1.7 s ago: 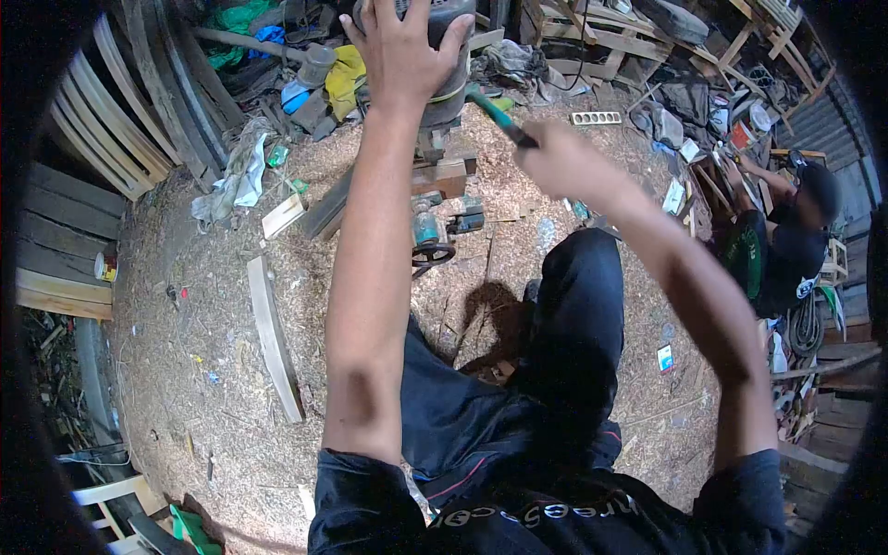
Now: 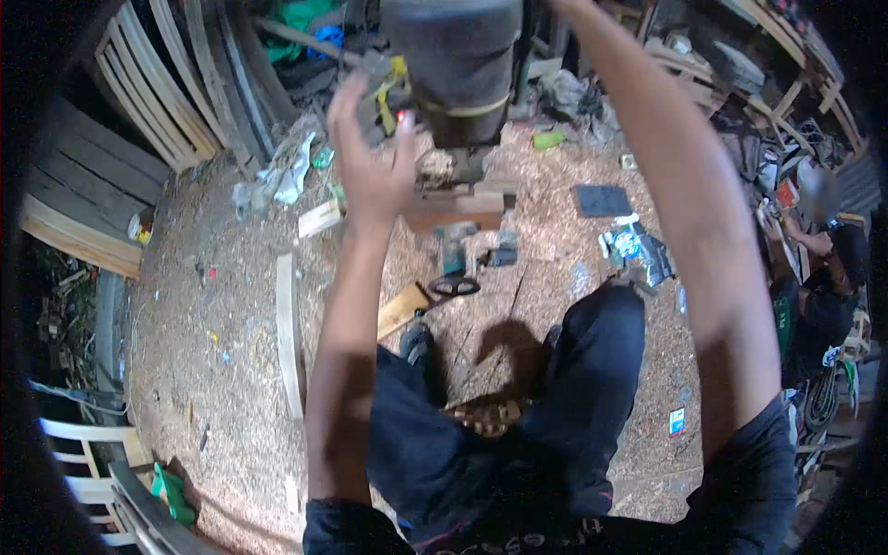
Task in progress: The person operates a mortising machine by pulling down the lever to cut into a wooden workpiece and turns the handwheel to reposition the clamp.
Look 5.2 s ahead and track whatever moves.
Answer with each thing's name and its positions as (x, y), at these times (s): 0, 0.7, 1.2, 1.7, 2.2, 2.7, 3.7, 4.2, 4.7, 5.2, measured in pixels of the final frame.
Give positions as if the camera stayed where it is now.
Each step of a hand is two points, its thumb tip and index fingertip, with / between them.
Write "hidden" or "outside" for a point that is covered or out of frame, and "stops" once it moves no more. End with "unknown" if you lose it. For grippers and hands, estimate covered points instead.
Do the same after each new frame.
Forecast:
green feed lever with black grip: hidden hidden hidden hidden hidden hidden outside outside (528, 15) (535, 65)
black crank handle with ball knob: hidden (422, 318) (437, 303) (432, 305) (436, 306) (440, 304) (428, 325) stops
grey mortiser motor head: hidden (457, 107) (457, 107) (457, 107) (457, 107) (457, 107) (457, 107) (457, 107) (464, 97) (474, 84)

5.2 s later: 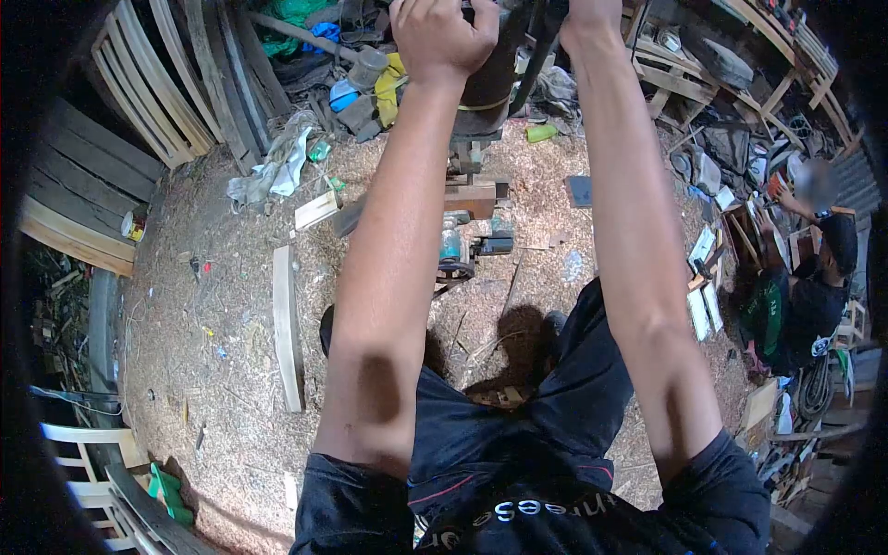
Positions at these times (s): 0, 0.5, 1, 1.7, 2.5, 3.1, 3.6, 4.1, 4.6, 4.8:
green feed lever with black grip: (538, 55) (546, 65) (554, 84) (571, 77) (548, 136) (544, 191) (554, 101) (527, 32) stops
grey mortiser motor head: (486, 69) (483, 76) (482, 81) (486, 73) (486, 90) (485, 99) (484, 86) (474, 53) (469, 93) (469, 93)
right hand: outside outside (619, 31)/(588, 44) (521, 54)/(539, 73) (558, 156)/(560, 161) (539, 227)/(551, 200) (576, 65)/(554, 90) outside (564, 27)/(583, 30) (509, 210)/(515, 209)

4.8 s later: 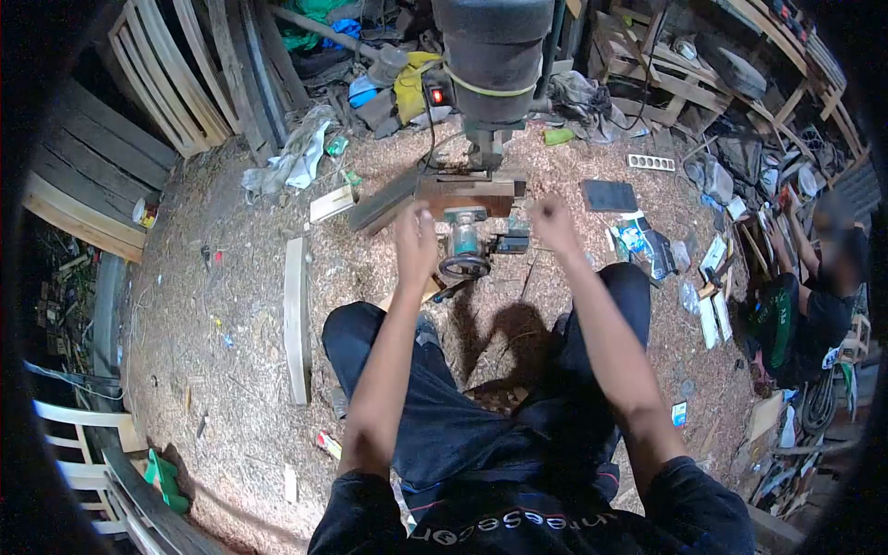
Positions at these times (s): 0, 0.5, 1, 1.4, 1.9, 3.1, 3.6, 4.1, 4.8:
black crank handle with ball knob: (448, 291) (454, 282) (449, 287) (450, 286) (455, 283) (482, 284) (493, 283) (513, 281) (529, 287)
teal sliding clamp with handwheel: (465, 241) (464, 243) (469, 248) (470, 250) (476, 244) (486, 243) (487, 241) (494, 242) (501, 245)
left hand: (424, 214)/(423, 204) (448, 286)/(441, 256) (453, 304)/(448, 285) (451, 297)/(449, 297) (453, 285)/(448, 286) (431, 266)/(448, 261) (447, 264)/(463, 259) (457, 269)/(469, 260) (468, 270)/(474, 262)
right hand: (528, 207)/(534, 207) (482, 301)/(490, 294) (479, 295)/(482, 296) (483, 293)/(484, 295) (492, 288)/(495, 286) (475, 293)/(510, 275) (485, 287)/(514, 264) (516, 289)/(520, 266) (536, 293)/(548, 297)

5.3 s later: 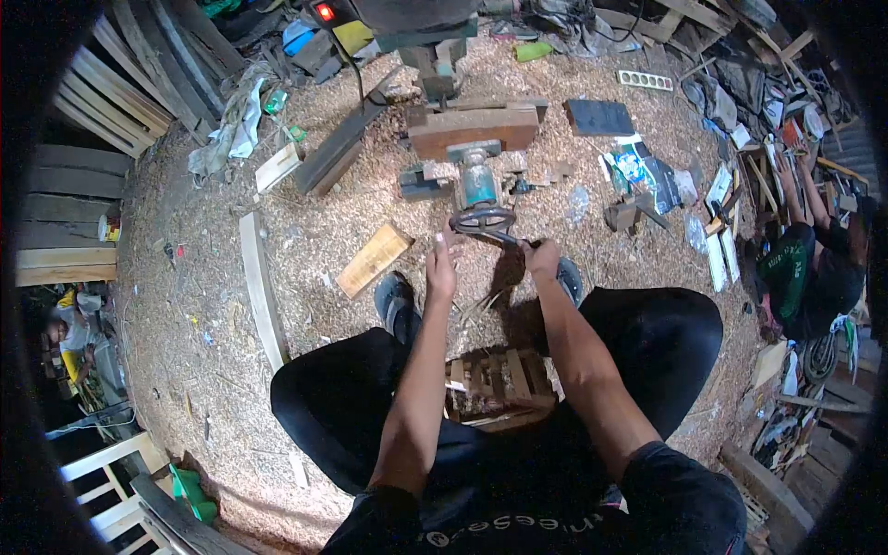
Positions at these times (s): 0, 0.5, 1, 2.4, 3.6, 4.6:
green feed lever with black grip: hidden hidden hidden hidden (563, 36) (553, 62)
black crank handle with ball knob: (511, 240) (508, 240) (501, 241) (492, 247) stops
grey mortiser motor head: (419, 17) (419, 17) (419, 17) (419, 17) outside outside

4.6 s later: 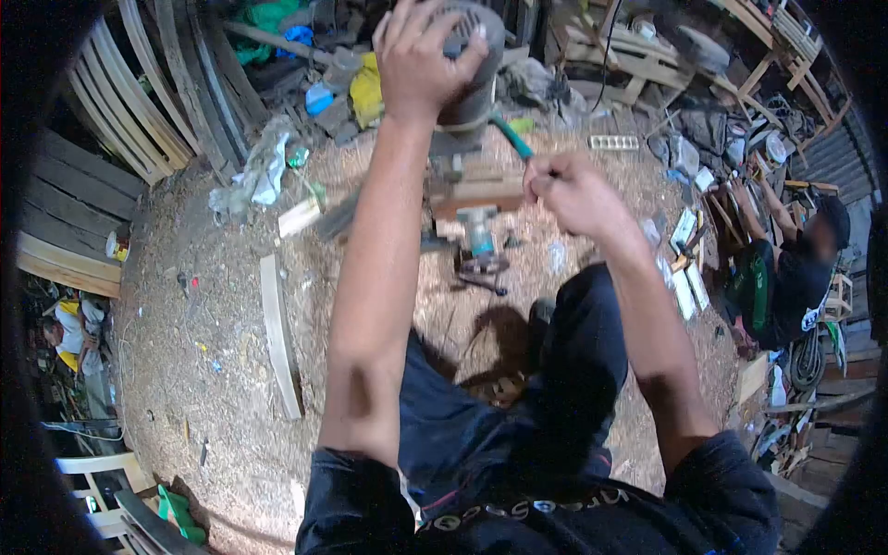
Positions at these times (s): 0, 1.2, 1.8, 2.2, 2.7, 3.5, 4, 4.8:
green feed lever with black grip: (527, 153) (522, 141) (535, 34) (521, 35) (506, 42) (508, 7) (502, 78) (502, 78)
grey mortiser motor head: (466, 72) (449, 71) (451, 57) (446, 57) (442, 60) (443, 54) (449, 88) (449, 88)
left hand: (480, 34)/(463, 14) (485, 64)/(459, 33) (414, 34)/(419, 12) (408, 34)/(408, 15) (370, 127)/(372, 112) (424, 194)/(427, 181) (434, 182)/(435, 169) (456, 266)/(460, 265)
right hand: (536, 185)/(532, 200) (581, 184)/(564, 211) outside outside outside outside (523, 64)/(530, 63) (503, 289)/(509, 287)

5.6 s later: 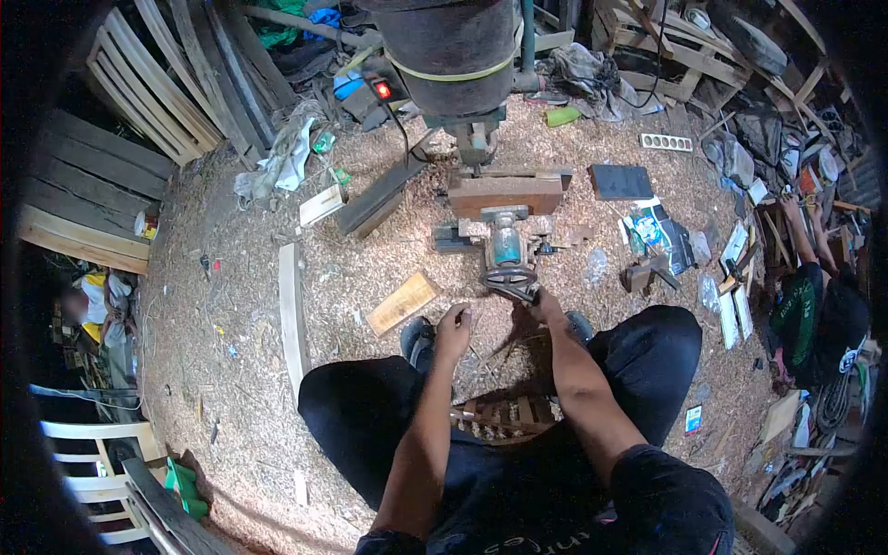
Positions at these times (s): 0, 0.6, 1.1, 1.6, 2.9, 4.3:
black crank handle with ball knob: (518, 294) (504, 305) (493, 302) (506, 296) (524, 294) (524, 294)
teal sliding clamp with handwheel: (506, 247) (485, 251) (482, 251) (483, 249) (493, 247) (491, 247)
left hand: (468, 309)/(467, 303) (453, 287)/(462, 279) (439, 295)/(465, 288) (445, 297)/(459, 290) (475, 285)/(467, 273) (477, 281)/(469, 271)
right hand: (523, 302)/(532, 294) (511, 295)/(511, 296) (501, 301)/(499, 295) (504, 302)/(508, 297) (529, 250)/(542, 251) (531, 246)/(537, 246)

